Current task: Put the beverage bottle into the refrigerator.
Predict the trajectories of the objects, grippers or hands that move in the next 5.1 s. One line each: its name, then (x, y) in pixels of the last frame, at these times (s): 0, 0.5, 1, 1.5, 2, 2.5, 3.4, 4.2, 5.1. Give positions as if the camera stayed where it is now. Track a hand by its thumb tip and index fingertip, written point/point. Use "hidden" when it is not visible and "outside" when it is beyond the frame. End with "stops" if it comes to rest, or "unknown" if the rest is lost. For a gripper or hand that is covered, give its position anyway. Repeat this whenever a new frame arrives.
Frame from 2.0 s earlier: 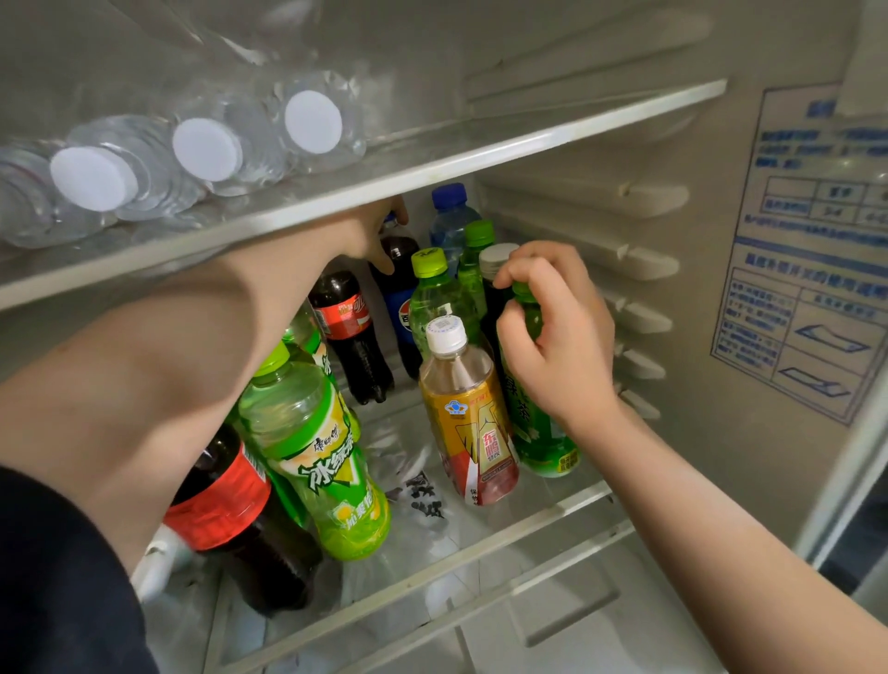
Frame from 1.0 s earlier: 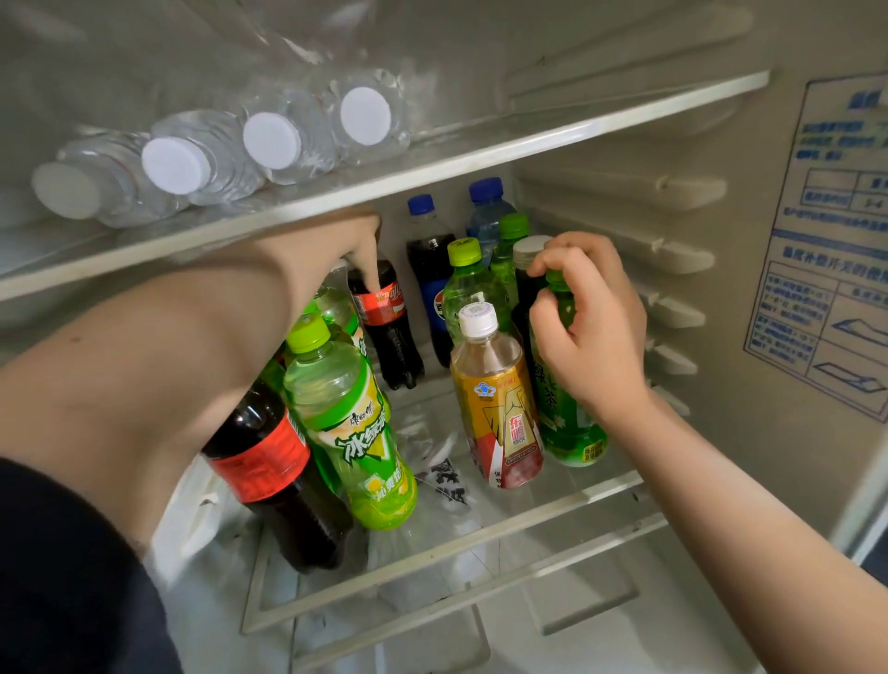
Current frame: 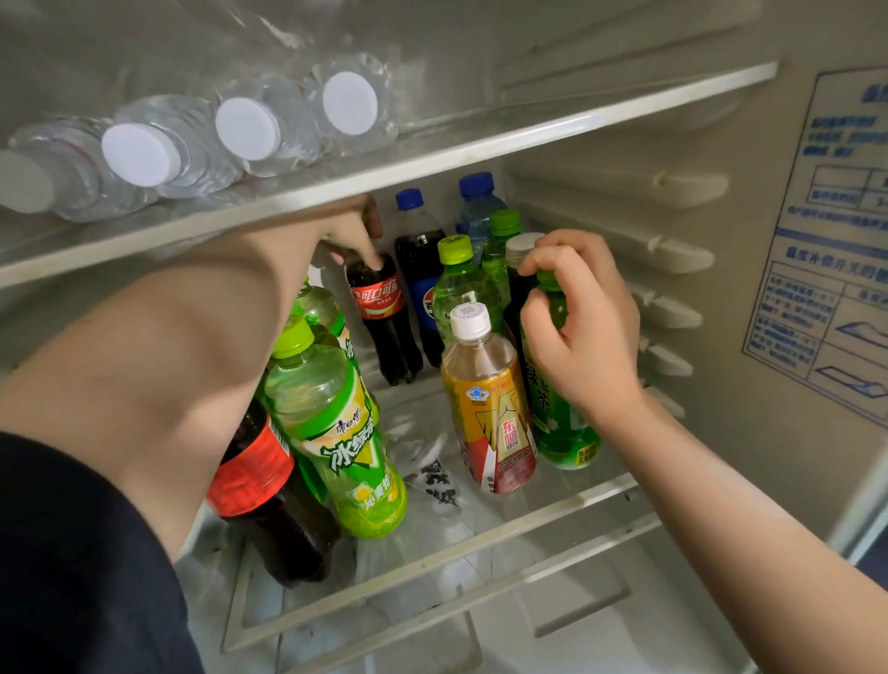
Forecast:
cola bottle with yellow cap and red label: (269, 486) (269, 486) (269, 486) (269, 486) (285, 516) (415, 445) (398, 341) (414, 337) (414, 337)
left hand: (378, 271)/(374, 241) (382, 270)/(375, 210) (403, 240)/(381, 223) (289, 340)/(264, 294) (286, 479)/(275, 396) (387, 398)/(388, 328) (387, 290)/(363, 256) (311, 297)/(309, 277) (310, 291)/(287, 291)

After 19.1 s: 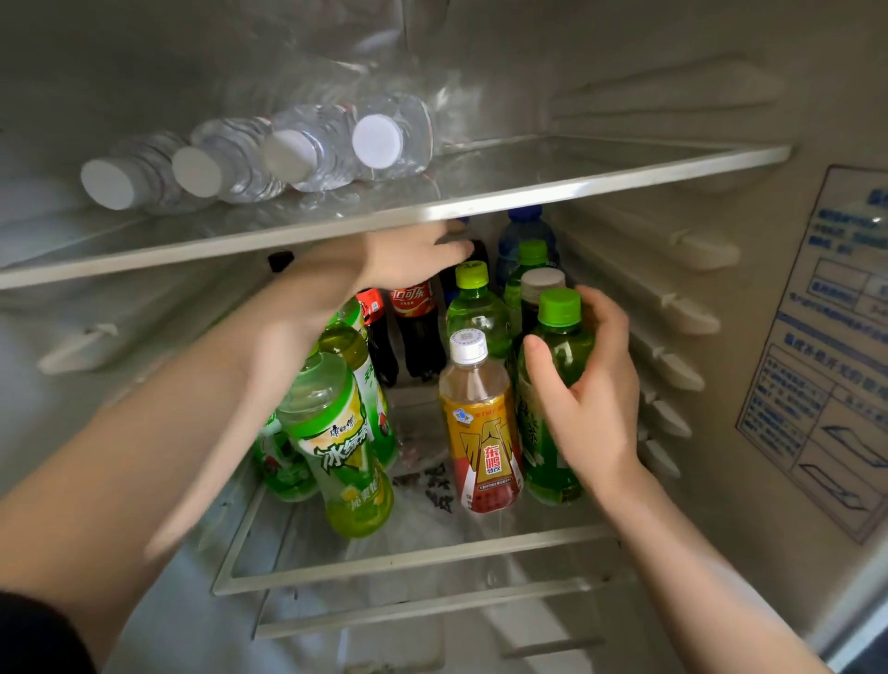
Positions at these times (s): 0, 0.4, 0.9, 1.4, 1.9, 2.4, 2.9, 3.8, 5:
green tea bottle with green cap and green-white label: (551, 410) (578, 423) (575, 423) (583, 415) (586, 413) (594, 409) (612, 412) stops
pale green soda bottle with lime cap: (477, 314) (479, 321) (451, 326) (452, 319) (464, 321) (464, 321) (464, 321) (464, 321) (459, 310)
green bottle with green cap: (524, 278) (524, 278) (524, 278) (524, 278) (524, 278) (524, 278) (524, 278) (556, 289) (586, 310)
dark tea bottle with white cap: (531, 327) (531, 327) (531, 327) (531, 327) (531, 327) (546, 364) (551, 390) (542, 388) (542, 388)
left hand: (474, 242)/(470, 227) (489, 291)/(477, 251) (453, 289)/(449, 252) (436, 279)/(451, 249) (546, 250)/(555, 230) (550, 306)/(561, 266) (558, 328)/(560, 288) (560, 266)/(558, 253) (520, 252)/(509, 242)
right hand: (533, 337)/(567, 285) (593, 351)/(616, 317) (563, 341)/(577, 299) (571, 339)/(570, 296) (574, 340)/(574, 302) (590, 331)/(595, 297) (616, 334)/(651, 291) (601, 334)/(633, 287) (603, 334)/(623, 289)

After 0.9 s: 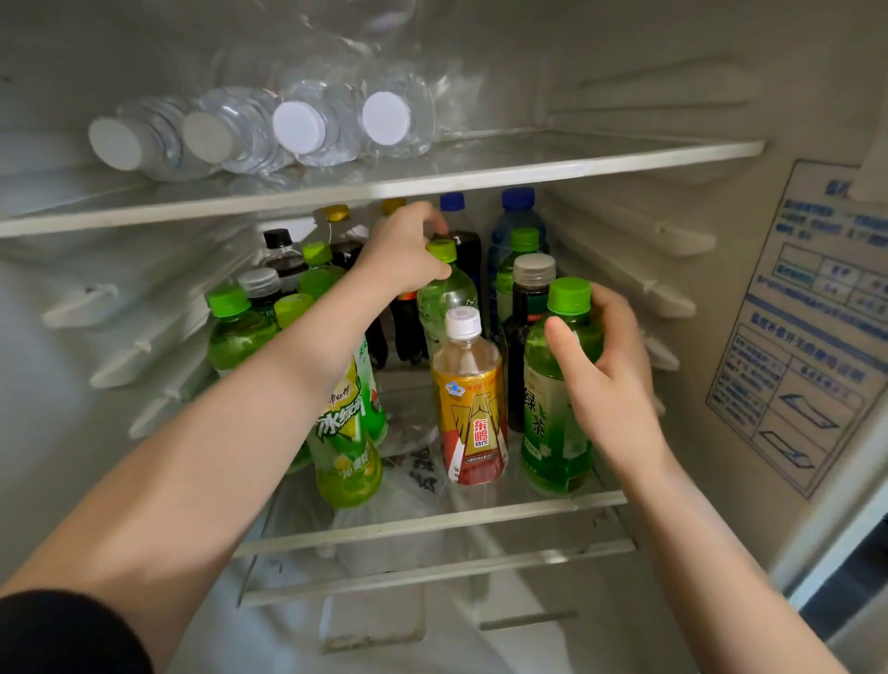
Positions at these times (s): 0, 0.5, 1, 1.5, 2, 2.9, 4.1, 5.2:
green tea bottle with green cap and green-white label: (559, 396) (567, 389) (570, 388) (578, 386) (593, 389) (595, 389) (594, 385) (593, 382)
pale green soda bottle with lime cap: (447, 303) (448, 296) (460, 297) (460, 297) (460, 297) (460, 297) (456, 288) (545, 262)
green bottle with green cap: (515, 271) (515, 271) (515, 271) (515, 271) (515, 271) (544, 275) (574, 299) (574, 299)
dark tea bottle with white cap: (524, 341) (524, 341) (524, 341) (532, 345) (538, 368) stops
left hand: (447, 272)/(444, 236) (430, 262)/(446, 234) (537, 239)/(546, 221) (539, 291)/(551, 253) (547, 310)/(549, 273) (550, 254)/(548, 242) (513, 238)/(502, 229) (543, 282)/(551, 234)
right hand: (551, 319)/(566, 281) (559, 318)/(559, 279) (562, 319)/(563, 284) (577, 312)/(582, 282) (600, 316)/(634, 278) (586, 315)/(617, 273) stops

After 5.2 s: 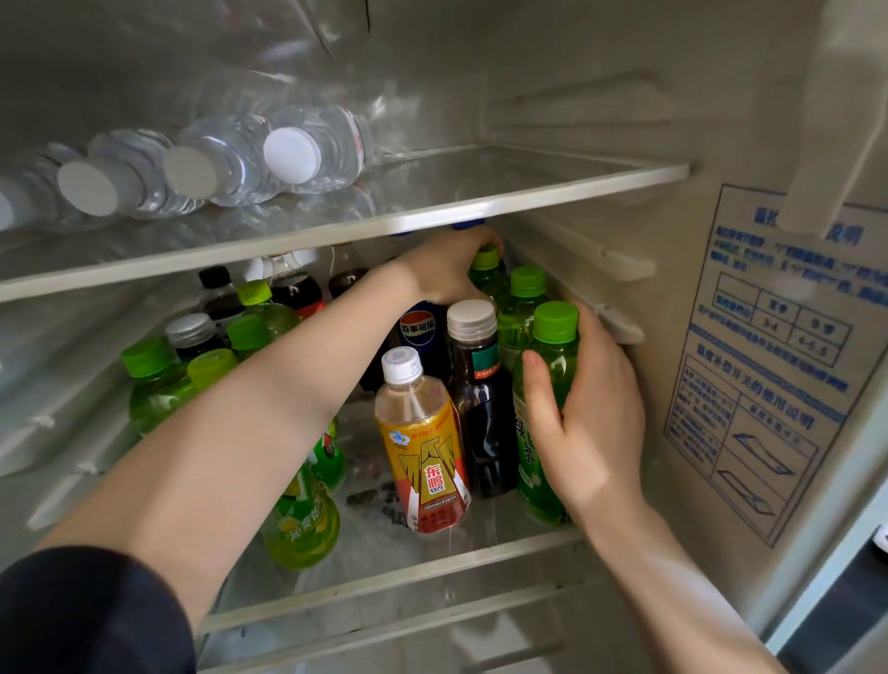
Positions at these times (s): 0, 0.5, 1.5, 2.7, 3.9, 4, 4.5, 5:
green tea bottle with green cap and green-white label: (544, 420) (542, 422) (542, 430) (540, 438) (253, 484) (270, 460) (356, 375) (382, 366)
iced green tea bottle with lime cap and yellow-green label: (289, 493) (289, 493) (289, 493) (303, 489) (178, 499) (175, 502) (166, 502) (117, 495)
left hand: (494, 307)/(500, 255) (499, 304)/(501, 251) (227, 392)/(196, 361) (338, 462)/(265, 384) (225, 455)/(139, 401) (224, 454)/(137, 401) (208, 452)/(130, 402) (206, 504)/(101, 468)
right hand: (532, 351)/(556, 304) (532, 349)/(553, 304) (532, 356)/(552, 309) (528, 353)/(547, 297) (239, 362)/(250, 313) (250, 342)/(267, 300) (343, 315)/(334, 286) (385, 299)/(383, 260)

